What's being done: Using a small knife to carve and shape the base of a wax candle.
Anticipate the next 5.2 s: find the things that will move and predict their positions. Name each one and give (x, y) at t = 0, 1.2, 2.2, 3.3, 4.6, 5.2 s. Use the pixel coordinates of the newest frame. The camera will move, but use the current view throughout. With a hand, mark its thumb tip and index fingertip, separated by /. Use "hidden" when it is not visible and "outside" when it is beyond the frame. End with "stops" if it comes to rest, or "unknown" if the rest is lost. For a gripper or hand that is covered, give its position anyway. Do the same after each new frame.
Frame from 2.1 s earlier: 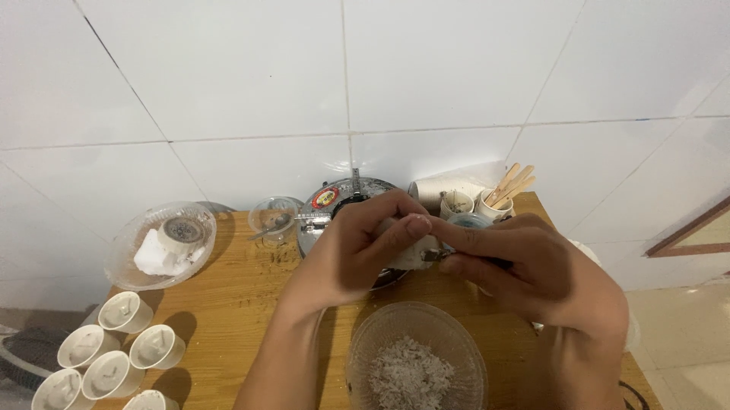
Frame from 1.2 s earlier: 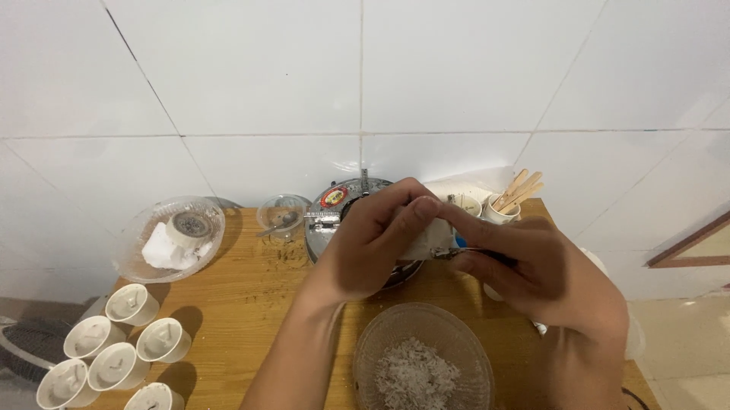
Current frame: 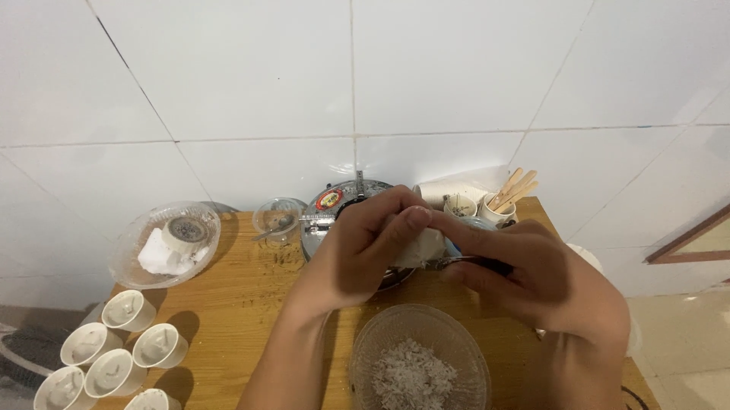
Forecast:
white wax candle piece: (420, 247) (433, 239) (423, 249) (419, 253) (416, 229) (415, 233)
small metal knife with dark handle: (457, 261) (468, 247) (466, 251) (459, 257) (450, 242) (449, 240)
left hand: (422, 210)/(439, 235) (424, 205)/(444, 214) (421, 214)/(438, 226) (421, 212)/(435, 239) (406, 179)/(434, 218) (405, 179)/(430, 220)
right hand: (451, 269)/(418, 211) (468, 248)/(431, 206) (464, 255)/(429, 216) (458, 265)/(424, 220) (448, 247)/(425, 187) (450, 242)/(420, 187)

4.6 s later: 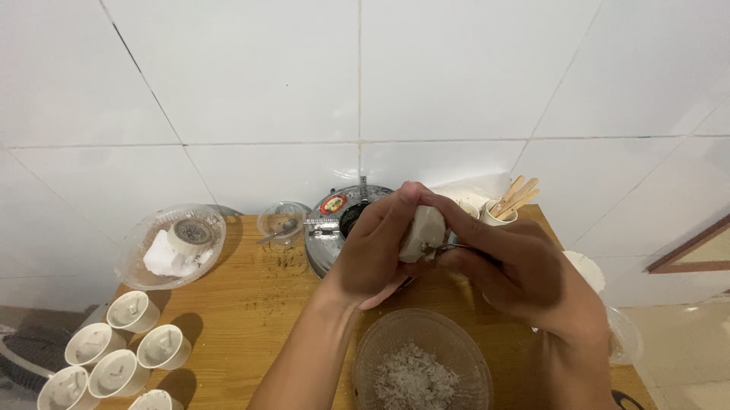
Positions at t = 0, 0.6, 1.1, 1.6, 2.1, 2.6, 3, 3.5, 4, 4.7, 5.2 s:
white wax candle piece: (422, 233) (421, 237) (416, 232) (418, 230) (423, 227) (425, 231) (419, 234) (415, 238) (412, 243) (418, 223) (425, 248)
small metal knife with dark handle: (455, 246) (454, 244) (448, 257) (447, 253) (451, 242) (454, 248) (453, 250) (450, 252) (448, 256) (443, 232) (446, 259)
left hand: (412, 185)/(439, 222) (412, 184)/(435, 225) (409, 182)/(437, 215) (407, 180)/(432, 224) (404, 176)/(442, 216) (412, 181)/(426, 233) (412, 185)/(413, 236) (413, 186)/(413, 240) (413, 194)/(414, 246) (405, 174)/(420, 231) (419, 206)/(450, 245)
right hand: (452, 251)/(431, 192) (455, 246)/(426, 192) (443, 257)/(411, 186) (448, 258)/(422, 184) (447, 248)/(422, 184) (451, 254)/(433, 190) (455, 253)/(429, 190) (449, 256)/(425, 192) (442, 262)/(419, 198) (454, 238)/(437, 186) (454, 273)/(438, 216)

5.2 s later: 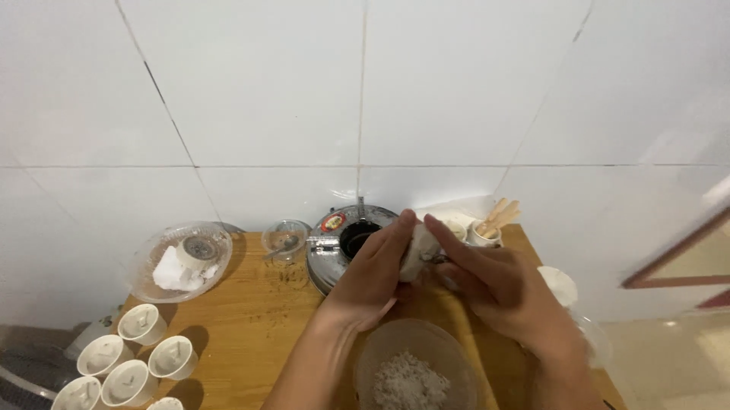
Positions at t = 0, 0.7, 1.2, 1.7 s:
white wax candle piece: (419, 251) (433, 290) (418, 310) (415, 335)
small metal knife with dark handle: (439, 260) (442, 293) (438, 307) (443, 328)
left hand: (412, 210)/(442, 247) (425, 261)/(439, 293) (413, 274)/(435, 298) (409, 296)/(435, 322)
right hand: (447, 273)/(431, 219) (450, 300)/(441, 270) (444, 310)/(427, 276) (439, 334)/(420, 289)

